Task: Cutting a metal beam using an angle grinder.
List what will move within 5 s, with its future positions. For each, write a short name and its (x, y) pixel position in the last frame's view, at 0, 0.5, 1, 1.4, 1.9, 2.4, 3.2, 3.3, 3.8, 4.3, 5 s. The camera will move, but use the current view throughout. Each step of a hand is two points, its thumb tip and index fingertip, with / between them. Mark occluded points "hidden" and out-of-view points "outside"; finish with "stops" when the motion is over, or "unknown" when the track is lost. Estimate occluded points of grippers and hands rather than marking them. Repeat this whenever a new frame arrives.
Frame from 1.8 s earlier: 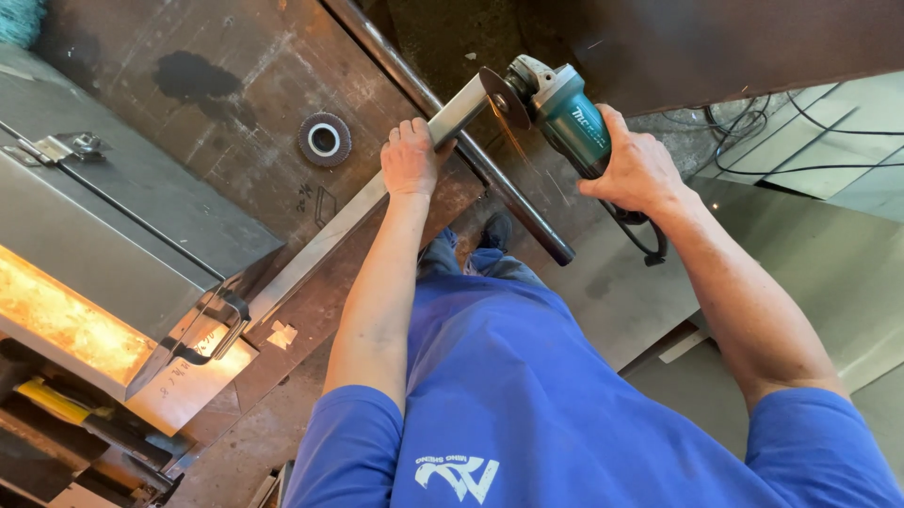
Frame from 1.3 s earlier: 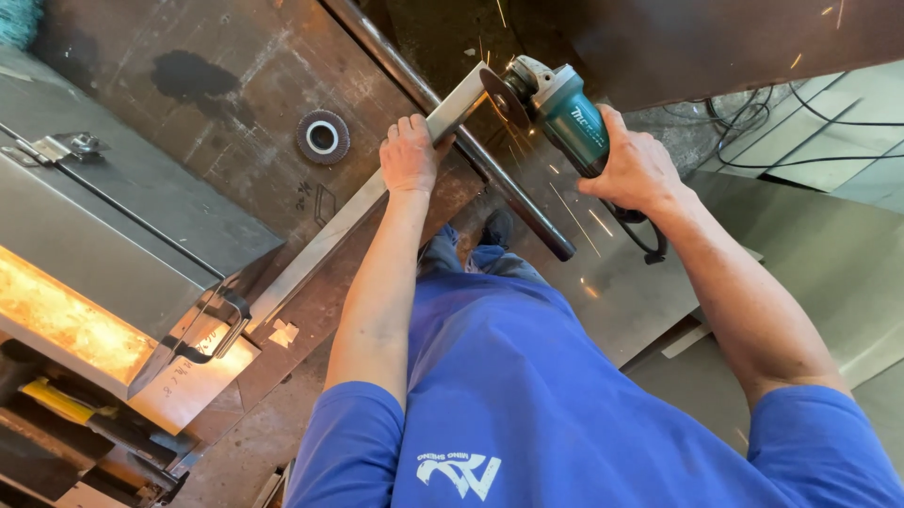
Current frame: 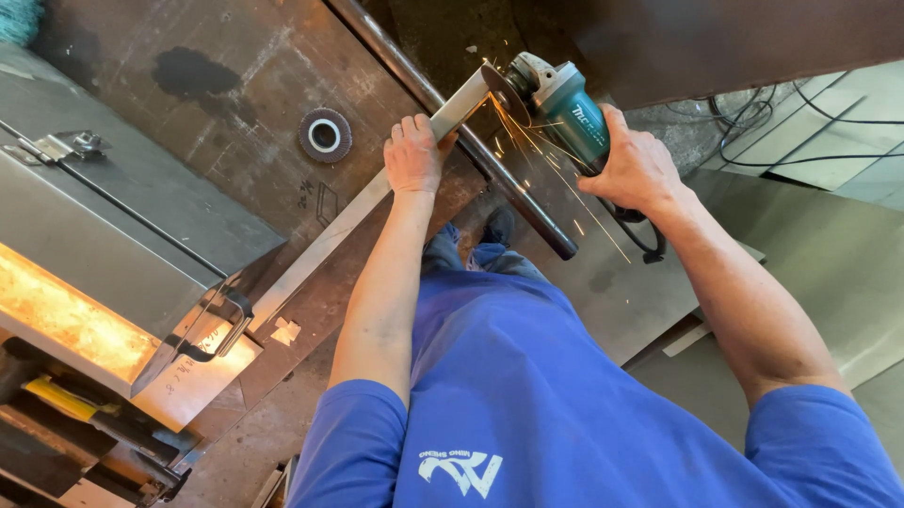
teal angle grinder: (575, 121) (575, 125) (571, 113) (570, 116) (571, 117) (570, 115) (601, 137) (601, 138) (590, 135) stops
left hand: (452, 136)/(423, 126) (455, 133)/(425, 127) (452, 139)/(425, 129) (456, 138)/(425, 129) (456, 140)/(426, 130) (445, 139)/(425, 132) (472, 158)/(437, 124) stops
right hand: (582, 183)/(603, 105) (586, 185)/(607, 108) (578, 175)/(598, 98) (577, 178)/(597, 100) (578, 179)/(598, 101) (578, 177)/(599, 101) (603, 197)/(628, 123) (602, 197)/(626, 124) (598, 194)/(619, 117) stops

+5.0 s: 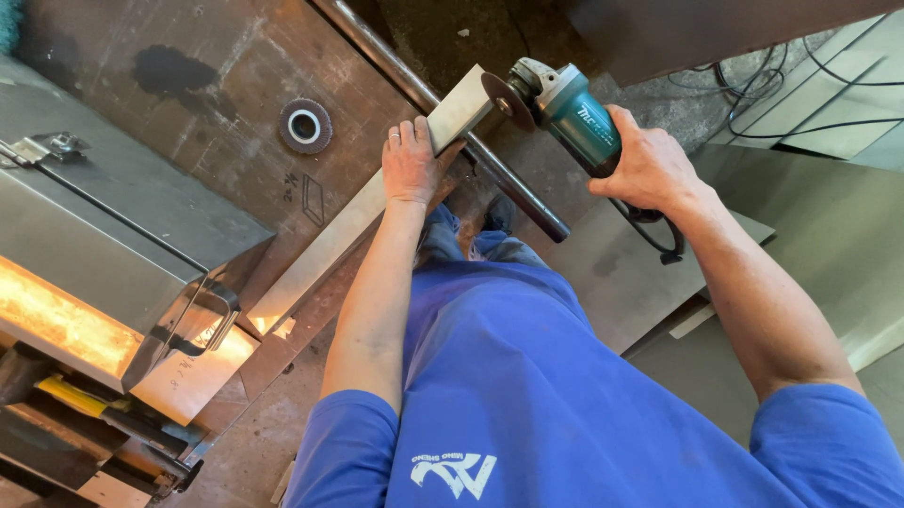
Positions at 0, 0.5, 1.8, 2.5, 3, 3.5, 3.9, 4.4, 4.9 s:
teal angle grinder: (582, 123) (580, 119) (586, 119) (581, 116) (577, 111) (574, 108) (573, 106) stops
right hand: (593, 183)/(611, 103) (590, 179)/(610, 99) (595, 182)/(614, 104) (593, 178)/(610, 104) (585, 173)/(605, 104) (584, 169)/(601, 98) (582, 169)/(601, 92) (579, 168)/(598, 87) (575, 165)/(595, 83)

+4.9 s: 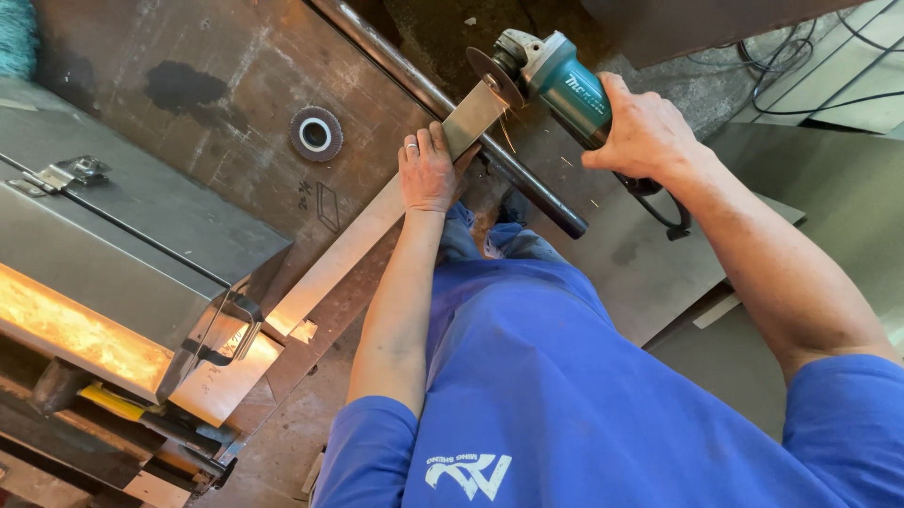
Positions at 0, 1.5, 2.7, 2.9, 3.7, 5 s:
teal angle grinder: (576, 95) (593, 114) (586, 109) (586, 106) (585, 102) (596, 95)
left hand: (474, 147)/(434, 123) (474, 145)/(432, 121) (454, 143)/(431, 121) (438, 145)/(432, 122) (442, 144)/(435, 122) (442, 157)/(417, 130)
right hand: (586, 160)/(603, 73) (604, 177)/(623, 93) (599, 170)/(618, 85) (599, 168)/(619, 85) (596, 165)/(617, 78) (602, 163)/(623, 77)

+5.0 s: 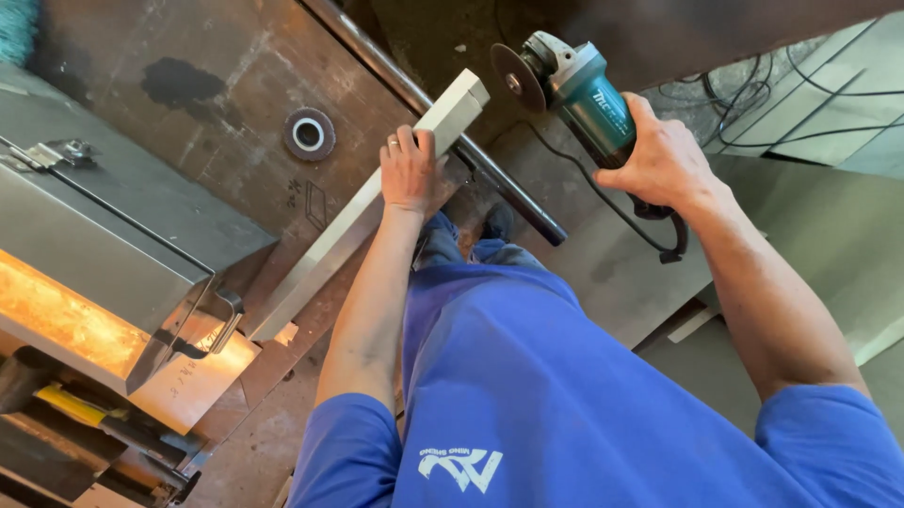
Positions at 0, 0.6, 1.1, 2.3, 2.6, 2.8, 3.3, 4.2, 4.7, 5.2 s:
teal angle grinder: (596, 111) (576, 121) (573, 124) (574, 125) (571, 121) (570, 120) (564, 115) (571, 122) (574, 129) (568, 123)
left hand: (441, 163)/(420, 134) (456, 149)/(417, 137) (460, 146)/(426, 139) stops
right hand: (598, 176)/(621, 97) (584, 182)/(601, 103) (582, 184)/(599, 105) (582, 185)/(602, 106) (580, 182)/(600, 103) (577, 181)/(599, 102) (572, 178)/(594, 97) (577, 183)/(597, 104) (583, 189)/(603, 115) (574, 185)/(598, 105)

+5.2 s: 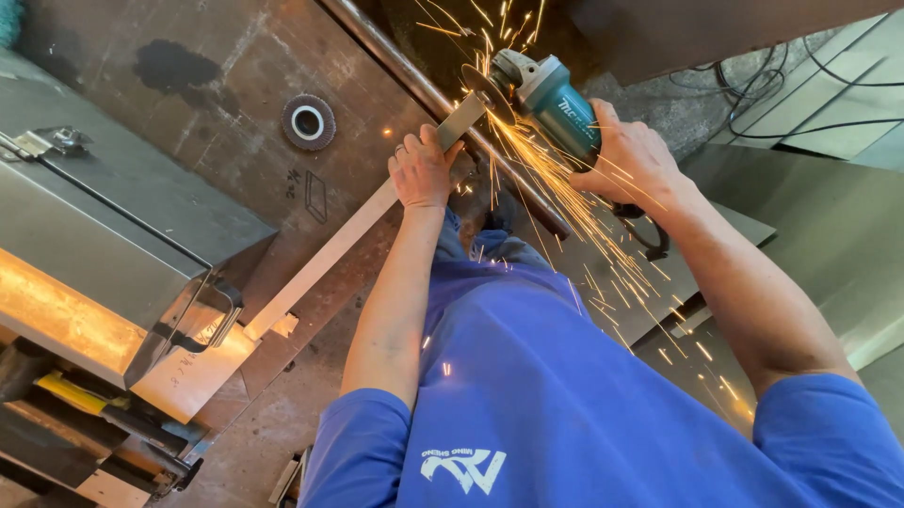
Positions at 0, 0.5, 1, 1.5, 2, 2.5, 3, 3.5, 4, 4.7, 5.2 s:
teal angle grinder: (566, 117) (563, 116) (556, 111) (557, 108) (581, 109) (626, 154) (648, 160) (655, 158) (650, 143) (423, 144) (437, 145)
rectangular metal beam: (367, 214) (368, 215) (367, 215) (370, 216) (367, 219) (358, 213) (358, 202) (371, 206) (373, 204) (327, 271) (326, 278)
left hand: (461, 141)/(427, 141) (461, 141)/(428, 140) (439, 143)/(427, 140) (430, 142)/(428, 142) (432, 139)/(431, 138) (453, 138)/(411, 116) (435, 145)/(399, 117) (426, 136)/(395, 103) (425, 135)/(396, 107) (289, 227)/(297, 204) (289, 233)/(283, 212)
right hand: (573, 181)/(597, 97) (574, 179)/(596, 96) (568, 173)/(591, 90) (569, 170)/(590, 85) (577, 171)/(613, 91) (616, 209)/(650, 146) (635, 219)/(671, 156) (642, 213)/(673, 159) (638, 201)/(669, 137) (427, 175)/(432, 150) (451, 160)/(451, 158)

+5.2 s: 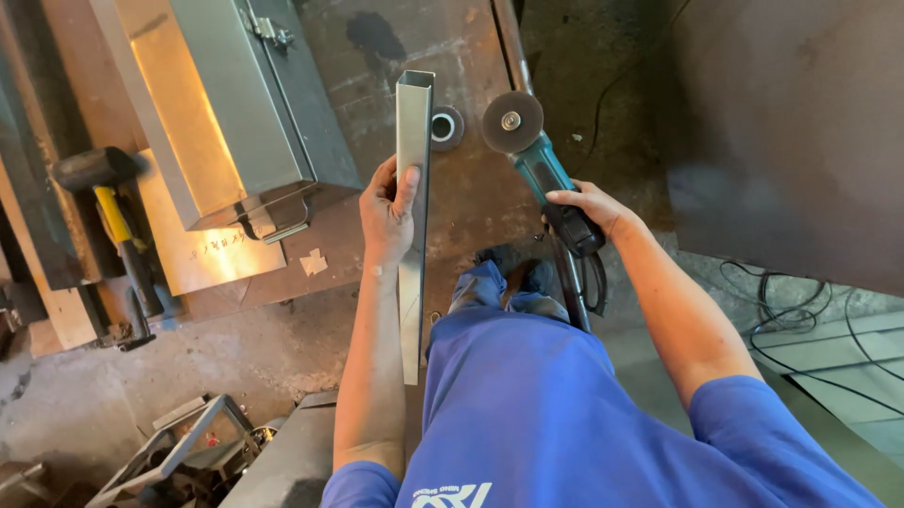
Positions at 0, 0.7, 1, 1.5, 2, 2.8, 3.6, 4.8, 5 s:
teal angle grinder: (545, 176) (564, 179) (626, 183) (645, 206) (652, 198) (622, 191) (618, 192) (614, 182) (614, 182)
rectangular metal beam: (412, 226) (433, 202) (413, 229) (415, 195) (403, 206) stops
left hand: (414, 173)/(410, 154) (432, 153)/(449, 161) (506, 175)/(484, 150) (507, 180)/(485, 134) (505, 177)/(484, 146) (502, 169)/(484, 148) stops
right hand: (551, 195)/(546, 193) (576, 219)/(567, 206) (618, 222)/(620, 204) (636, 243)/(641, 226) (635, 247)/(666, 205) (623, 246)/(653, 178) (621, 247)/(648, 182) (613, 236)/(647, 169) (612, 236)/(648, 169)

